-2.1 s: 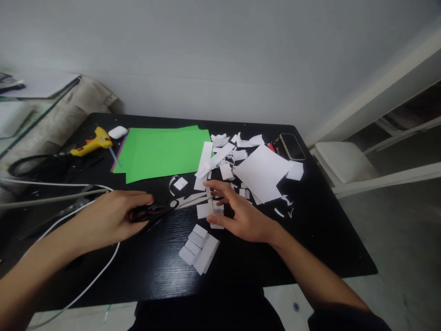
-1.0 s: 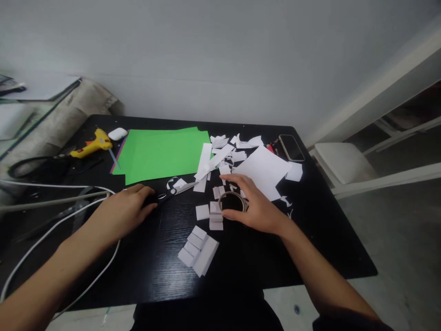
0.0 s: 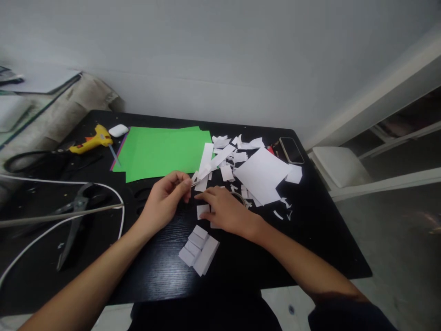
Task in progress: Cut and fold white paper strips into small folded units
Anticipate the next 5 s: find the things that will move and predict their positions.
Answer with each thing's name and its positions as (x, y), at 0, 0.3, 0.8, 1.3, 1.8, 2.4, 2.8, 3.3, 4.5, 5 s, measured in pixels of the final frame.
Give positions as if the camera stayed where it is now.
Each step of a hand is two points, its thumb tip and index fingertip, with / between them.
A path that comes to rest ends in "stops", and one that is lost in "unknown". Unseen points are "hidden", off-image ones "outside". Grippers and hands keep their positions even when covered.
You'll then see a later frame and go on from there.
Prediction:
small white paper piece: (203, 211) (201, 210) (205, 193) (216, 192) (215, 192) (212, 196) (218, 193) (214, 197) stops
left hand: (192, 180)/(190, 188) (190, 180)/(187, 187) (194, 190)/(191, 196) (206, 197)/(205, 202) (205, 197)/(205, 202) (204, 197)/(202, 202) (199, 188)/(196, 197) (209, 196)/(208, 204) (208, 202)/(209, 203) (207, 204)/(209, 204)
right hand: (203, 211)/(195, 198) (204, 209)/(197, 209) (202, 196)/(202, 183) (208, 196)/(212, 189) (207, 198)/(210, 189) (206, 196)/(211, 194) (215, 189)/(218, 190) (213, 193)/(215, 194) (216, 198)/(210, 197) (215, 200)/(208, 199)

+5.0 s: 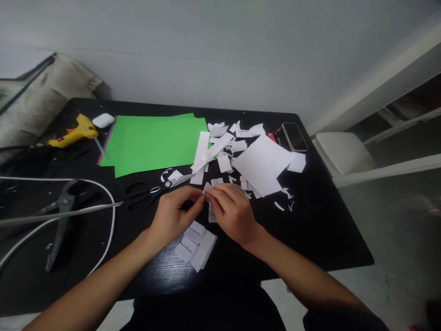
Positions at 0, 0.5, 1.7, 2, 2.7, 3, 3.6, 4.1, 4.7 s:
left hand: (202, 198)/(204, 199) (203, 199)/(206, 199) (203, 199)/(206, 199) (203, 198)/(205, 199) (202, 199)/(207, 198) (203, 199)/(208, 199) (195, 187)/(194, 192) (197, 191)/(197, 196) (203, 195)/(201, 199)
right hand: (210, 195)/(203, 194) (212, 194)/(203, 192) (213, 194)/(205, 194) (213, 192)/(207, 195) (211, 194)/(202, 193) (211, 194)/(206, 196) (226, 181)/(224, 185) (215, 188)/(213, 178) (207, 202)/(204, 187)

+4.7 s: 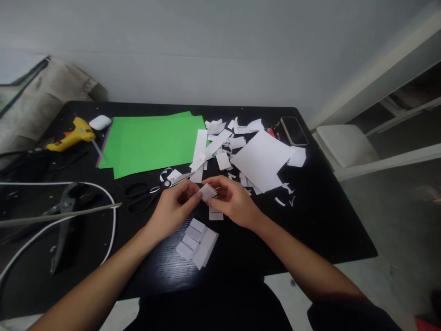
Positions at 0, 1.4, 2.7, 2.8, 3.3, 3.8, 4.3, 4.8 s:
left hand: (203, 194)/(200, 197) (204, 197)/(203, 197) (201, 195)/(204, 194) (201, 195)/(204, 194) (201, 193)/(204, 192) (200, 194)/(201, 195) (184, 183)/(184, 189) (200, 186)/(202, 191)
right hand: (207, 200)/(203, 185) (209, 194)/(211, 188) (207, 193)/(209, 190) (207, 193)/(210, 190) (206, 192)/(211, 188) (206, 194)/(209, 191) (217, 182)/(223, 177) (210, 194)/(216, 183)

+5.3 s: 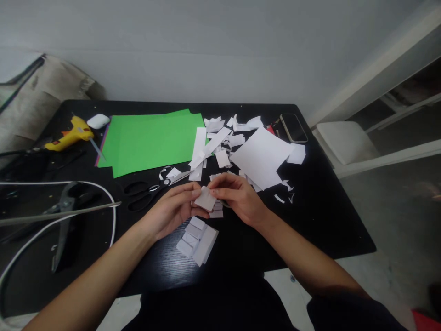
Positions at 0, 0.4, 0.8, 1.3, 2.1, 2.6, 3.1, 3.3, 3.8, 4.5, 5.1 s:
small white paper piece: (205, 199) (208, 184) (207, 184) (201, 183) (193, 177) (185, 175) (189, 177) (189, 179) (186, 176) (200, 187) (201, 186)
narrow folded paper strip: (216, 210) (216, 210) (216, 210) (216, 210) (209, 210) (202, 192) (206, 180) (203, 180) (207, 181) (207, 195) (205, 187)
left hand: (202, 190)/(206, 196) (201, 189)/(203, 191) (205, 190)/(203, 193) (195, 185)/(194, 191) (189, 181)/(185, 182) (182, 177)/(174, 173) (182, 180)/(180, 176) (182, 182)/(180, 178) (182, 179)/(179, 178) (187, 194)/(196, 189) (194, 187)/(193, 191)
right hand: (210, 193)/(212, 187) (212, 182)/(217, 178) (212, 182)/(216, 179) (215, 180)/(215, 182) (210, 203)/(205, 195) (209, 184)/(208, 180) (207, 183)/(213, 179) (206, 184)/(210, 180) (207, 187)/(205, 178) (209, 177)/(206, 191) (209, 182)/(209, 189)

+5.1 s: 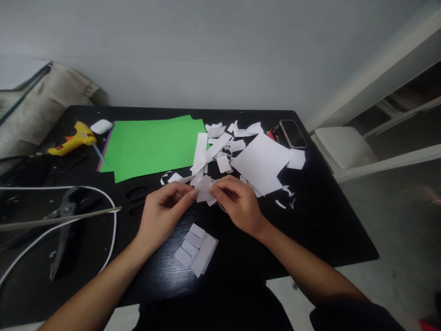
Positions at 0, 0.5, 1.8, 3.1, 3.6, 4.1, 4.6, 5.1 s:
small white paper piece: (203, 191) (199, 191) (202, 192) (203, 196) (202, 201) hidden hidden hidden
narrow folded paper strip: (207, 193) (202, 182) (204, 183) (203, 185) (203, 190) (199, 194) (197, 196) (170, 226)
left hand: (196, 193)/(195, 197) (193, 189)/(191, 198) (200, 191)/(195, 199) (199, 194)/(199, 195) (202, 194)/(199, 197) (203, 190)/(200, 195) (199, 190)/(190, 182) (173, 211)/(171, 201)
right hand: (211, 188)/(211, 194) (211, 189)/(208, 181) (211, 193)/(206, 183) (205, 195)/(216, 183) (200, 200)/(202, 194) (197, 207)/(205, 206) (199, 204)/(204, 206) (197, 251)/(185, 232)

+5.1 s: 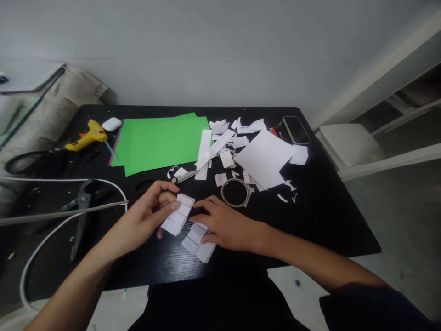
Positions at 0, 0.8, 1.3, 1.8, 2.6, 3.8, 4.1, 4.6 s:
narrow folded paper strip: (177, 214) (199, 200) (201, 197) (202, 200) (199, 212) (199, 216) (199, 216) (185, 216)
wide folded paper assembly: (199, 242) (215, 183) (219, 193) (220, 198) (212, 214) stops
left hand: (180, 201)/(178, 192) (200, 202)/(197, 198) (200, 199)/(185, 191) (202, 199)/(198, 193) (198, 210)/(192, 204) (198, 226)/(205, 216) (202, 237)/(204, 217) (180, 202)/(184, 202)
right hand: (201, 240)/(190, 222) (208, 197)/(218, 186) (207, 202)/(212, 182) (204, 205)/(216, 198) (211, 213)/(205, 207) (217, 226)/(203, 220) (216, 225)/(203, 222) (210, 240)/(209, 229)

